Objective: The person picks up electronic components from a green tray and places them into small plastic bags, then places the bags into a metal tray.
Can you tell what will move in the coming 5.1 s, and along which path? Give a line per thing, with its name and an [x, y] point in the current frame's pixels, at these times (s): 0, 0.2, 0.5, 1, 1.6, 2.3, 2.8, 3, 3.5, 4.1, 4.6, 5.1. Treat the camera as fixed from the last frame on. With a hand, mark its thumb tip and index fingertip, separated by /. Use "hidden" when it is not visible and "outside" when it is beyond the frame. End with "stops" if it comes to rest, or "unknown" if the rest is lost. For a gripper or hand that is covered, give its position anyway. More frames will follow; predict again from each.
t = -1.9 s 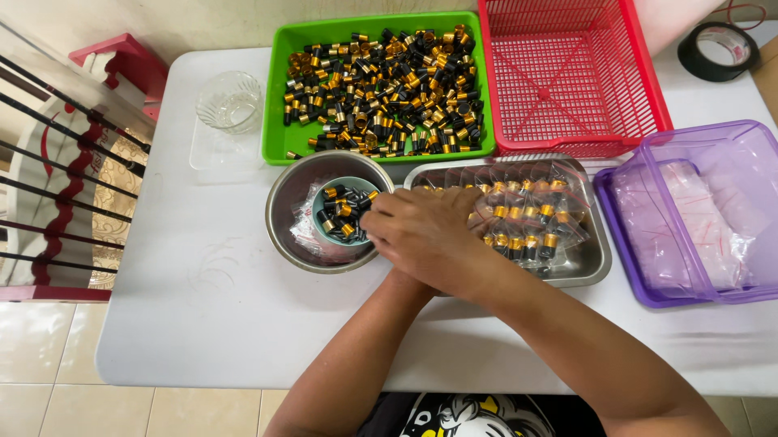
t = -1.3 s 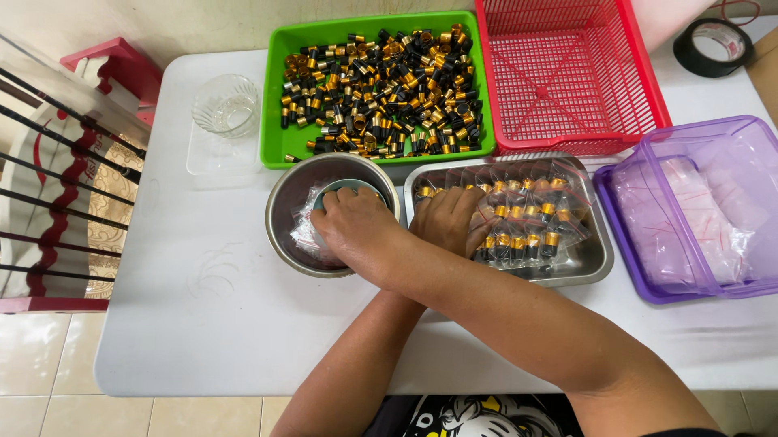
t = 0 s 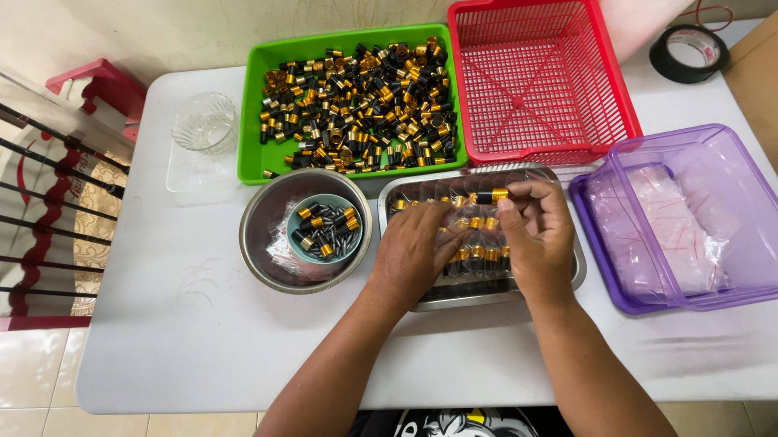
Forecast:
black and gold cylindrical component: [491, 195] [485, 198] [483, 200] [475, 210] [452, 224] [447, 225] [457, 221] [459, 225] hidden hidden hidden hidden
left hand: [465, 233]/[454, 211] [466, 233]/[453, 212] [465, 233]/[452, 209] [463, 233]/[452, 209] [459, 234]/[451, 212] [459, 233]/[445, 189] [461, 223]/[450, 195] [469, 234]/[457, 199] [463, 226]/[462, 217] [460, 222]/[464, 218] [461, 222]/[462, 219] [464, 224]/[463, 225]
right hand: [506, 204]/[513, 196] [500, 206]/[505, 197] [500, 206]/[503, 198] [492, 209]/[494, 204] [459, 220]/[462, 217] [466, 214]/[457, 220] [481, 211]/[469, 209] [476, 215]/[468, 213] [471, 227]/[479, 203] [459, 227]/[456, 223] [462, 229]/[459, 227] [461, 230]/[461, 231]

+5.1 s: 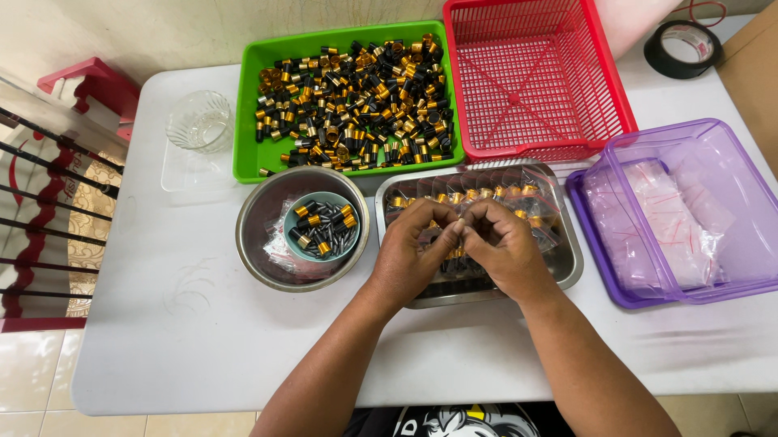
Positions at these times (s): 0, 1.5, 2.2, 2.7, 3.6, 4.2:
left hand: [460, 221]/[460, 222] [459, 220]/[456, 225] [460, 221]/[456, 226] [447, 212]/[445, 220] [438, 205]/[437, 216] [430, 201]/[430, 213]
right hand: [458, 227]/[457, 228] [456, 233]/[455, 231] [456, 230]/[456, 229] [458, 238]/[458, 241] [457, 241]/[456, 245] [466, 229]/[461, 219]

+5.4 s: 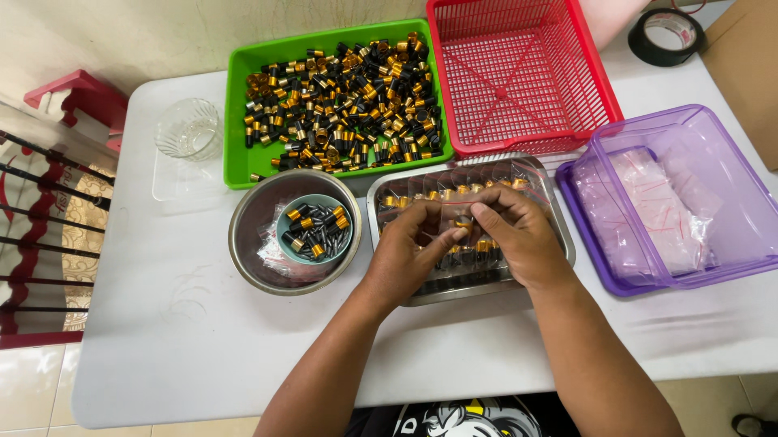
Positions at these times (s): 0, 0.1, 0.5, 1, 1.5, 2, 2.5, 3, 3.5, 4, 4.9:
black and gold cylindrical component: [463, 226] [462, 225] [465, 230] [532, 222] [534, 232] [535, 241] [532, 242] [529, 242] stops
small clear zip bag: [459, 218] [459, 216] [463, 222] [539, 211] [532, 222] [534, 233] stops
left hand: [467, 234]/[458, 219] [460, 227]/[454, 222] [463, 233]/[456, 228] [503, 290]/[504, 283] [513, 301]/[508, 272] [513, 305]/[505, 275] [514, 305]/[504, 272] [513, 305]/[506, 274] [511, 303]/[504, 274] [509, 306]/[503, 277] [376, 197]/[381, 204]
right hand: [474, 205]/[464, 202] [475, 206]/[464, 203] [469, 223]/[458, 208] [530, 218]/[546, 207] [527, 229]/[538, 216] [531, 246]/[544, 236] [528, 248]/[532, 249] [516, 251]/[524, 255] [543, 242]/[545, 238] [500, 268]/[520, 251] [454, 302]/[469, 261]

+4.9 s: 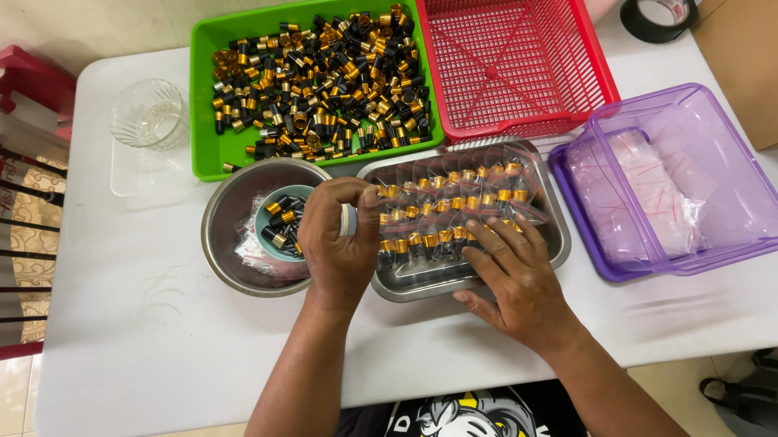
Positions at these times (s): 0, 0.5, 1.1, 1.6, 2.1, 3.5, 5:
left hand: [366, 189]/[371, 197] [359, 188]/[366, 194] [359, 189]/[367, 195] [448, 242]/[445, 240] [484, 285]/[479, 272] [481, 269]/[488, 259] [245, 222]/[241, 215]
right hand: [450, 297]/[464, 252] [426, 304]/[440, 255] [414, 312]/[418, 259] [495, 262]/[510, 234] [488, 269]/[494, 247] [497, 260]/[500, 256] [459, 225]/[490, 252]

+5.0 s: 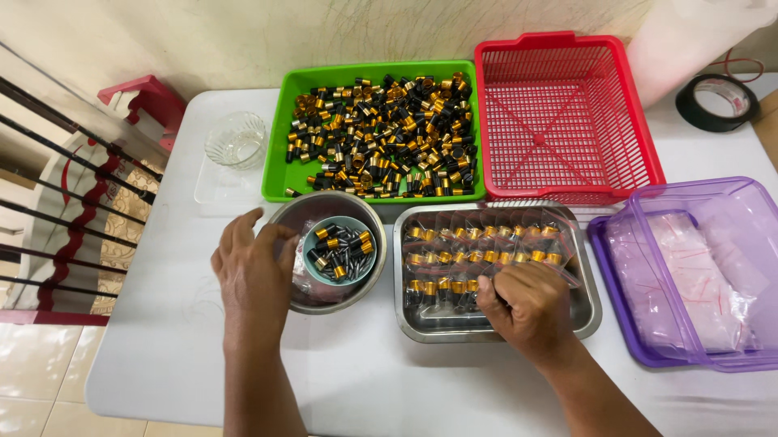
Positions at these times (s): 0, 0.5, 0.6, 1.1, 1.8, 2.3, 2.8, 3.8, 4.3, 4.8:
small clear zip bag: hidden hidden hidden hidden hidden hidden hidden [288, 248] [325, 227] [455, 235]
left hand: [295, 243]/[293, 236] [297, 262]/[296, 256] [291, 262]/[298, 258] [302, 246]/[301, 248] [299, 253]/[303, 251] [302, 246]/[303, 247] [300, 248]/[301, 249] [277, 221]/[277, 233] [276, 207]/[299, 212] [414, 219]/[429, 219]
right hand: [485, 277]/[512, 308] [487, 283]/[510, 314] [487, 286]/[510, 317] [482, 287]/[508, 316] [477, 287]/[506, 315] [478, 286]/[505, 313] [474, 285]/[501, 311] [465, 285]/[486, 305] [456, 287]/[459, 301] [489, 237]/[484, 234]

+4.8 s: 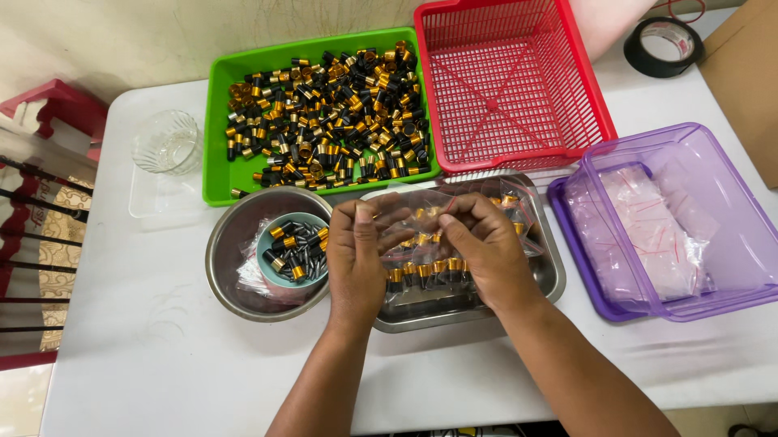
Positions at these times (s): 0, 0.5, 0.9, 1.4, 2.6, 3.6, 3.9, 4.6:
small clear zip bag: [407, 221] [425, 222] [425, 226] [430, 240] [422, 252] [430, 232] [427, 236] [425, 244]
left hand: [361, 211]/[378, 208] [404, 230]/[385, 207] [416, 237]/[395, 205] [438, 265]/[425, 206] [429, 249]/[419, 234] [402, 231]/[406, 233] [412, 247]/[393, 201] [434, 254]/[423, 214]
right hand: [444, 219]/[439, 215] [456, 219]/[451, 213] [457, 218]/[452, 223] [445, 218]/[457, 241] [425, 285]/[446, 243] [457, 227]/[455, 224] [446, 230]/[448, 232] [427, 242]/[421, 249]

